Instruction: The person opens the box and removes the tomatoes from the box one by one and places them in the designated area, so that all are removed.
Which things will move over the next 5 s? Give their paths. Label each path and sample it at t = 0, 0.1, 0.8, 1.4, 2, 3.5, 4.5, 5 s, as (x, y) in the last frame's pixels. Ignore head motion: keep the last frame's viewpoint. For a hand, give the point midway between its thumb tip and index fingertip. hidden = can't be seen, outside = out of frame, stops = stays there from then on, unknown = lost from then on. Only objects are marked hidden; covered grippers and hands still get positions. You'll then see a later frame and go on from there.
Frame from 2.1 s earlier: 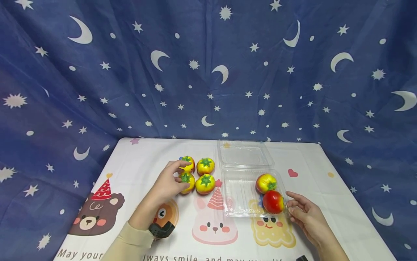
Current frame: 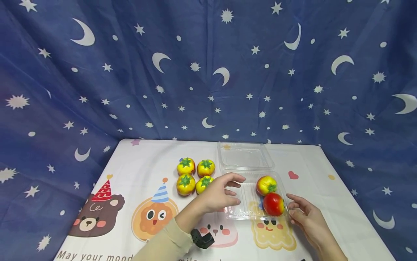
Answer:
red and yellow tomato: (274, 204) (274, 204) (274, 204) (274, 204) (273, 205) (270, 205) (266, 204) (262, 196)
left hand: (243, 191) (244, 191) (255, 198) (263, 201) (269, 204) (270, 203) (264, 200) (259, 192)

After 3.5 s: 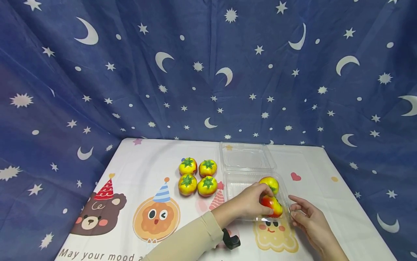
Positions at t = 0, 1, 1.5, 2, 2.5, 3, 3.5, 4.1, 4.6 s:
red and yellow tomato: (272, 207) (269, 205) (264, 197) (254, 188) (242, 182) (227, 177) (217, 173) (200, 167) (188, 162)
left hand: (272, 205) (267, 201) (261, 193) (250, 183) (238, 176) (223, 173) (212, 169) (195, 163) (182, 160)

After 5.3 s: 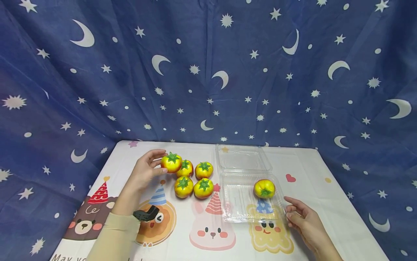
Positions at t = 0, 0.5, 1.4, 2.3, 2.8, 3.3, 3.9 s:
red and yellow tomato: (171, 162) (166, 163) (165, 168) stops
left hand: (166, 160) (160, 161) (161, 166) (161, 169) (160, 168) (154, 161) (161, 155)

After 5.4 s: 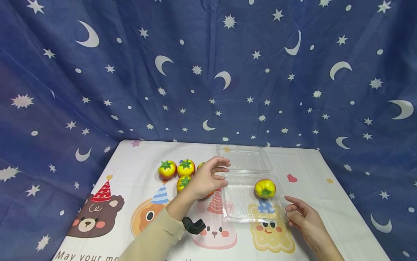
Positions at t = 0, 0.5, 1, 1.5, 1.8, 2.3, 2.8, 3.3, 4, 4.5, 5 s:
left hand: (228, 172) (240, 178) (248, 181) (254, 183) (256, 184) (258, 185) (260, 185) (261, 186) (265, 191) stops

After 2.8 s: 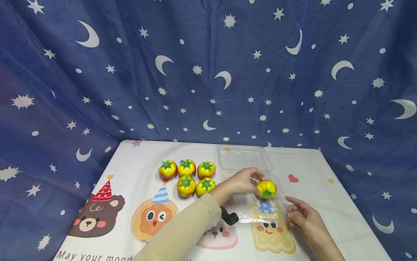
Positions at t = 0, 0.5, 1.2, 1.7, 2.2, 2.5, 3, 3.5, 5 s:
red and yellow tomato: (266, 190) (266, 191) (268, 195) (269, 196) (268, 194) (267, 195) (266, 195) (260, 193) (237, 185)
left hand: (261, 186) (262, 186) (265, 191) (266, 192) (264, 190) (263, 191) (262, 190) (256, 189) (232, 182)

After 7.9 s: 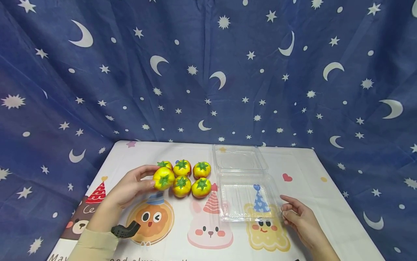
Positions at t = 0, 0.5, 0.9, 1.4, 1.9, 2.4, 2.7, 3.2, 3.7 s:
red and yellow tomato: (164, 178) (159, 183) (159, 186) stops
left hand: (158, 176) (155, 179) (155, 182) (156, 183) (157, 184) (156, 182) (156, 182) (154, 182) (149, 180)

